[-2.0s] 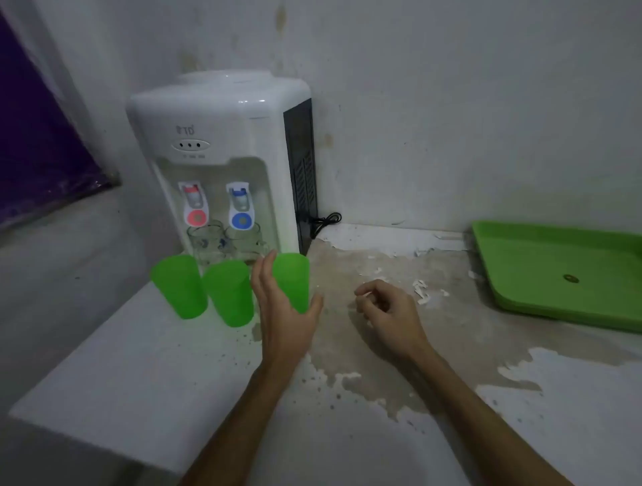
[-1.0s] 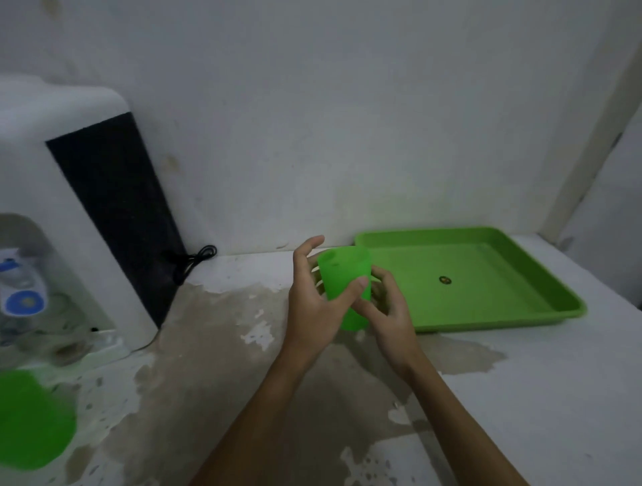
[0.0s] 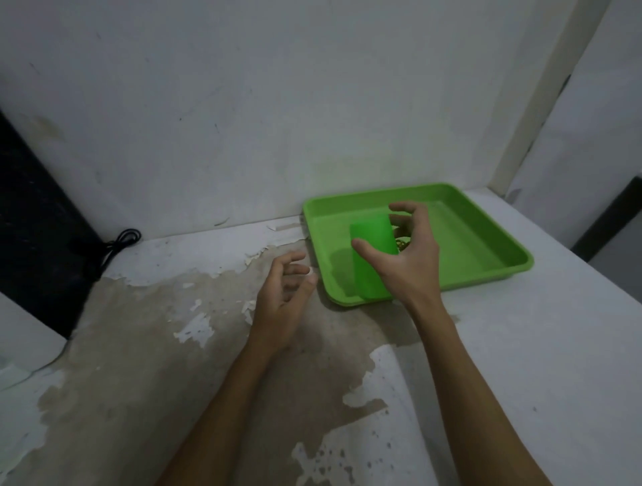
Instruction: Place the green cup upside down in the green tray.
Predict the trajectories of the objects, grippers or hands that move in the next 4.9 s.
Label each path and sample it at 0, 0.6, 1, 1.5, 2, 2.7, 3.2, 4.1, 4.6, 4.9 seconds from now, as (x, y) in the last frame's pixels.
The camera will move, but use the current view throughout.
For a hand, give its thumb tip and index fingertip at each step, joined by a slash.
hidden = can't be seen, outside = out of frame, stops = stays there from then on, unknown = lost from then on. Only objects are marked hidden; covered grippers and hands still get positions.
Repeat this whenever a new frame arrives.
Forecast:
green plastic cup: (374, 255) (362, 252) (354, 260) stops
green plastic cup: outside outside outside outside outside outside outside (322, 281) (454, 262) (442, 244)
left hand: (312, 275)/(308, 255) (312, 280)/(311, 265) (320, 286)/(319, 272) (312, 287)/(316, 279) (182, 350)/(190, 341) outside outside (317, 336)/(260, 257) (341, 280)/(329, 257) (334, 279)/(327, 263)
right hand: (354, 239)/(390, 208) (348, 240)/(375, 218) (343, 256)/(366, 237) (352, 245)/(367, 242) (200, 312)/(209, 322) (32, 420)/(41, 430) (25, 427)/(32, 435) (338, 276)/(302, 282) (468, 239)/(490, 238) (436, 224)/(475, 209)

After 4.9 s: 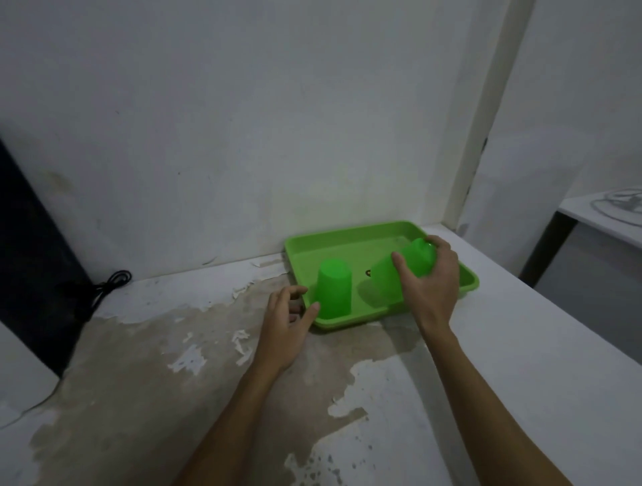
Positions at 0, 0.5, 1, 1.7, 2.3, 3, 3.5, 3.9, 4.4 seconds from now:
green plastic cup: outside outside outside outside outside outside (3, 421) (243, 304) (414, 295)
left hand: (315, 305)/(308, 291) (312, 303)/(305, 293) (312, 305)/(306, 294) (197, 392)/(201, 387) outside outside (39, 443)/outside (269, 328)/(220, 291) (369, 336)/(355, 300)
right hand: (395, 253)/(425, 240) (381, 272)/(407, 248) (377, 285)/(419, 250) (212, 369)/(209, 377) outside outside (93, 417)/(90, 436) (274, 311)/(236, 316) (440, 292)/(422, 282)

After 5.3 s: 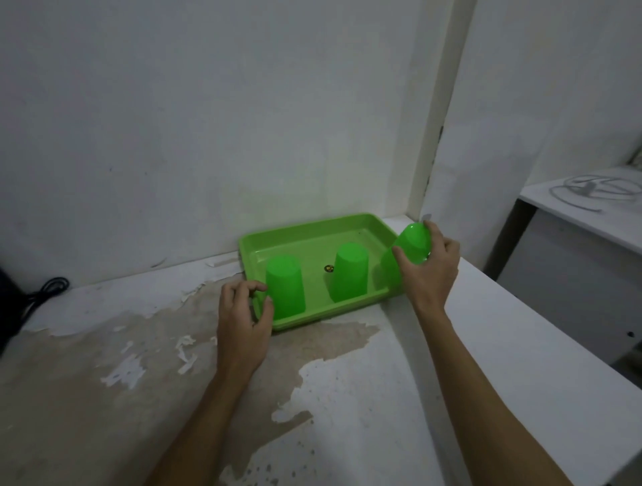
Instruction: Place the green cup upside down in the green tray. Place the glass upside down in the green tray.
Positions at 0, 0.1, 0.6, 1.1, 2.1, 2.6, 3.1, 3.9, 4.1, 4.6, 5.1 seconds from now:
clear glass mug: outside outside outside outside outside outside outside (58, 337) (116, 303) (220, 237) (249, 235)
left hand: (266, 300)/(264, 290) (264, 300)/(263, 291) (263, 300)/(262, 290) (256, 308)/(255, 301) outside outside outside (96, 345)/(44, 327) (150, 317)/(112, 292) (196, 272)/(194, 266) (202, 290)/(203, 283)
right hand: (395, 248)/(427, 222) (392, 252)/(421, 226) (389, 262)/(414, 233) (361, 277)/(369, 257) (33, 403)/(32, 402) (33, 406)/(23, 414) (35, 406)/(24, 413) (94, 320)/(49, 357) (142, 286)/(102, 311) (223, 222)/(232, 226) (246, 231)/(255, 209)

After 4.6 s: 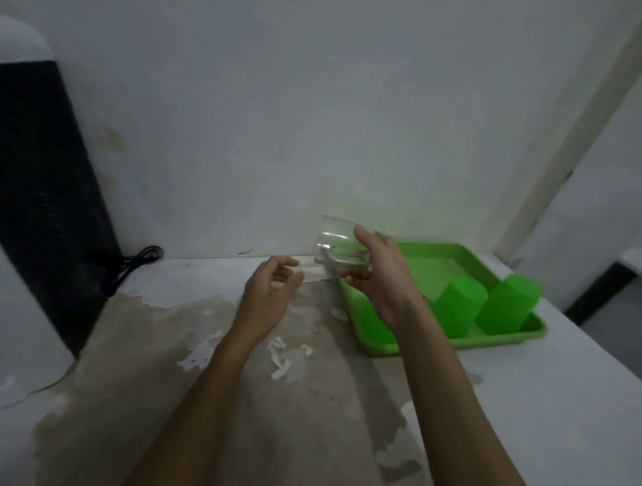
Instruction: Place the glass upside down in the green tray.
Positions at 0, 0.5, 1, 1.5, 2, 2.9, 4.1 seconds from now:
clear glass mug: (344, 243) (356, 244) (360, 263) (358, 260) (363, 252) stops
glass mug with blue flower print: hidden hidden hidden hidden hidden outside (54, 386)
left hand: (301, 273)/(298, 265) (294, 291)/(297, 284) (293, 288)/(296, 284) (293, 289)/(297, 284) (279, 298)/(283, 292) outside (51, 410)/(6, 354)
right hand: (354, 229)/(354, 234) (353, 240)/(365, 219) (360, 251)/(357, 236) (359, 255)/(357, 228) (305, 257)/(307, 253) (58, 395)/(53, 407) (157, 353)/(156, 369)

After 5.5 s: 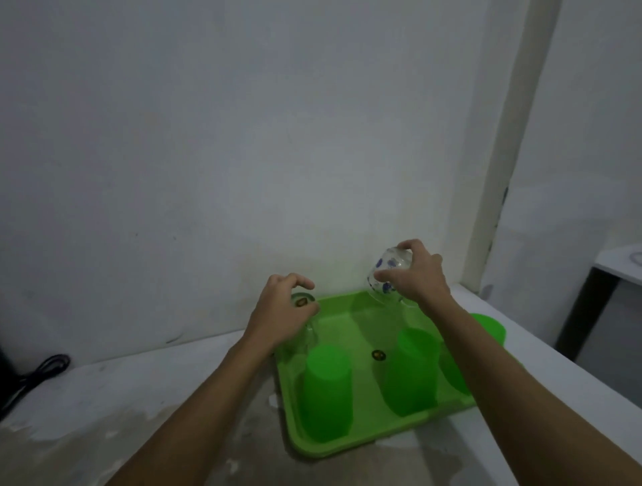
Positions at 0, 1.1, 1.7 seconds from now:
clear glass mug: (301, 321) (322, 316) (342, 312)
glass mug with blue flower print: (389, 275) (391, 302) (393, 305)
left hand: (316, 304)/(315, 288) (341, 311)/(327, 286) (346, 314)/(348, 283)
right hand: (376, 276)/(397, 250) (390, 293)/(399, 281) (399, 301)/(401, 289)

